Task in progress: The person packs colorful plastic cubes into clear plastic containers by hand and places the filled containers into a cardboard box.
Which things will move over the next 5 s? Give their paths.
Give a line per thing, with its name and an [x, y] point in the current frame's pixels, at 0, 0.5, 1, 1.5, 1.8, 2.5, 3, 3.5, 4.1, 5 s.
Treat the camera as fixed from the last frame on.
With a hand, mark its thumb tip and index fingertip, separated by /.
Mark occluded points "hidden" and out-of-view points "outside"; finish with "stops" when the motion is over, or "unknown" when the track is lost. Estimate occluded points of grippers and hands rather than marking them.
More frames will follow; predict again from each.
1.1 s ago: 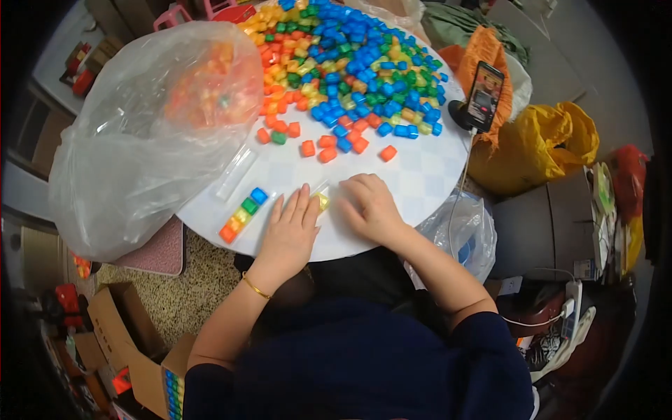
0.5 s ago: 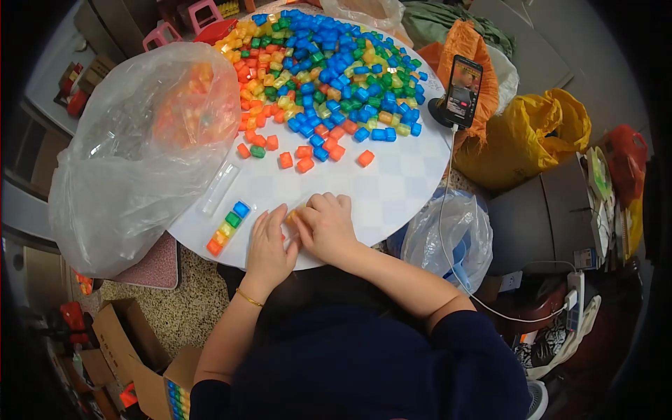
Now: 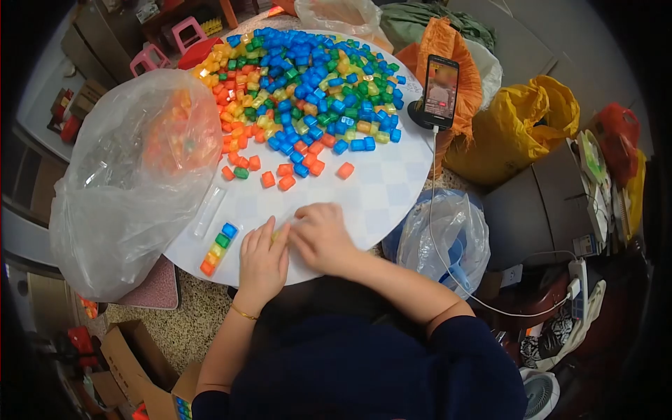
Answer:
partly filled clear plastic container: [279, 238] [285, 238] [284, 239] [284, 240] [283, 241] [284, 239] [283, 239] [283, 226] stops
left hand: [285, 250]/[285, 224] [283, 250]/[279, 230] [284, 251]/[279, 232] [284, 252]/[281, 234] [282, 253]/[280, 235] [283, 251]/[279, 232] [283, 251]/[280, 234] [285, 248]/[271, 216] [291, 245]/[288, 229] [290, 242]/[290, 218]
right hand: [298, 238]/[297, 227] [439, 132]/[447, 140] [424, 135]/[431, 142] [376, 178]/[382, 170] [376, 178]/[381, 169] [615, 321]/[605, 340] [601, 347]/[588, 356] [350, 195]/[358, 198] [323, 175]/[323, 162] [302, 158]/[307, 151]

